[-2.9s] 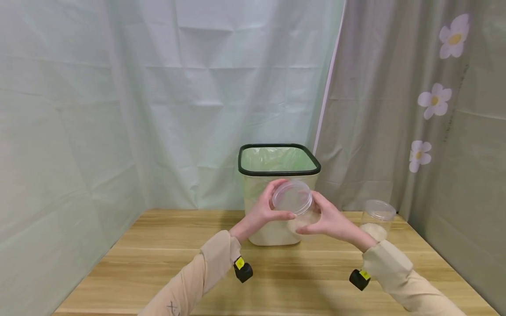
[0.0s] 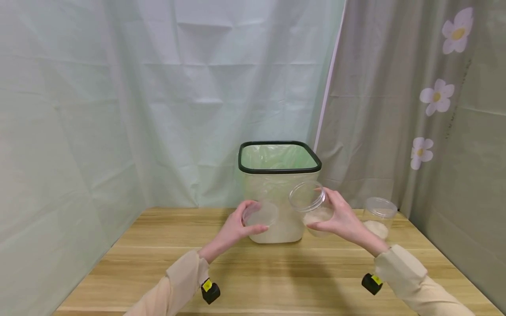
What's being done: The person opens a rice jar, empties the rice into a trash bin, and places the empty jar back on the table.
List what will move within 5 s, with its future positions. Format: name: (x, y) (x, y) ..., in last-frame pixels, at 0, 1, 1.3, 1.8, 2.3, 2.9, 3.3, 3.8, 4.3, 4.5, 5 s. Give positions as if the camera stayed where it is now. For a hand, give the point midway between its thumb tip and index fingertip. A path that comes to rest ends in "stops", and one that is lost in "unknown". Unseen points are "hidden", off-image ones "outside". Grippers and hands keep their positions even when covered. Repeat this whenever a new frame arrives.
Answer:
clear plastic jar: (314, 208) (327, 206) (328, 207) (330, 207) (330, 207) (331, 206) (332, 206) (338, 205) (341, 201) stops
round clear plastic lid: (260, 217) (257, 238) (254, 242) (250, 249) (247, 255) (247, 260) (247, 265) stops
left hand: (253, 216) (248, 238) (245, 240) (244, 247) (241, 254) (239, 260) (237, 266) (236, 269) (237, 249) (235, 235) (227, 204)
right hand: (305, 208) (317, 206) (318, 207) (320, 207) (321, 207) (322, 206) (323, 205) (327, 204) (331, 201) stops

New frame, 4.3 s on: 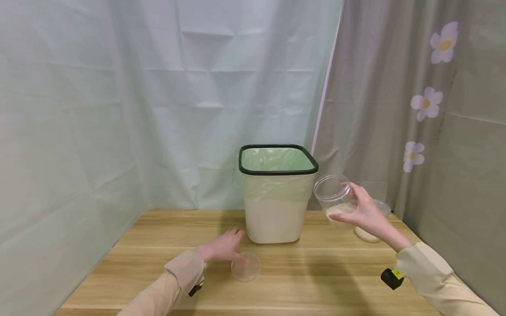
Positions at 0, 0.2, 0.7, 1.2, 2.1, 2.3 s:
clear plastic jar: (338, 201) (337, 200) (339, 199) (341, 195) (341, 188) (340, 187)
left hand: (238, 249) (236, 235) (228, 205) (222, 174) (232, 157) (235, 156)
right hand: (328, 201) (328, 200) (331, 199) (332, 194) (333, 187) (332, 186)

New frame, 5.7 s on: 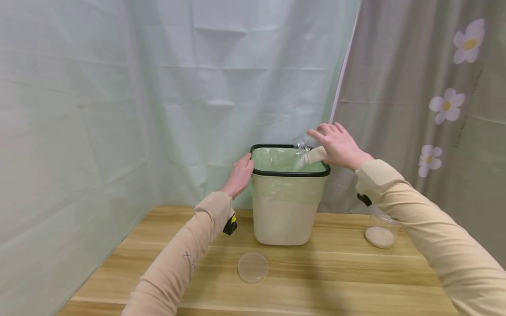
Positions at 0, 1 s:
clear plastic jar: (312, 150) (296, 156)
right hand: (309, 145) (293, 141)

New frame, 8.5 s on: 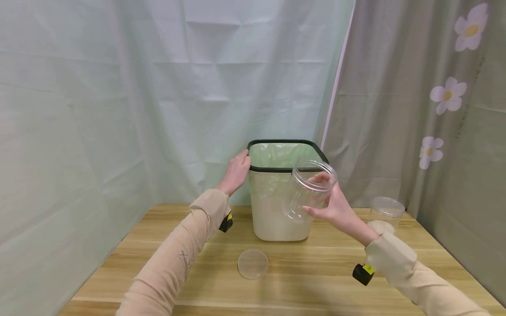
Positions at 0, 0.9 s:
clear plastic jar: (308, 191) (297, 230)
right hand: (301, 193) (290, 232)

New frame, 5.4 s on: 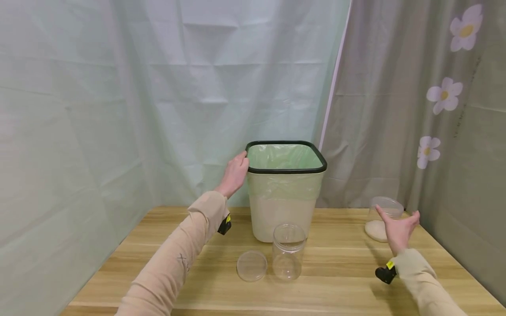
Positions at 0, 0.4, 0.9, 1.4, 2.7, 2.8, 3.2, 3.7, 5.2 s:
clear lidded jar of rice: (383, 219) (383, 219) (384, 218) (383, 218) (374, 208) (371, 205) (366, 200) (360, 196) (337, 205)
right hand: (392, 209) (391, 212) (385, 211) (379, 216) (368, 205) (365, 204) (361, 199) (355, 196) (329, 207)

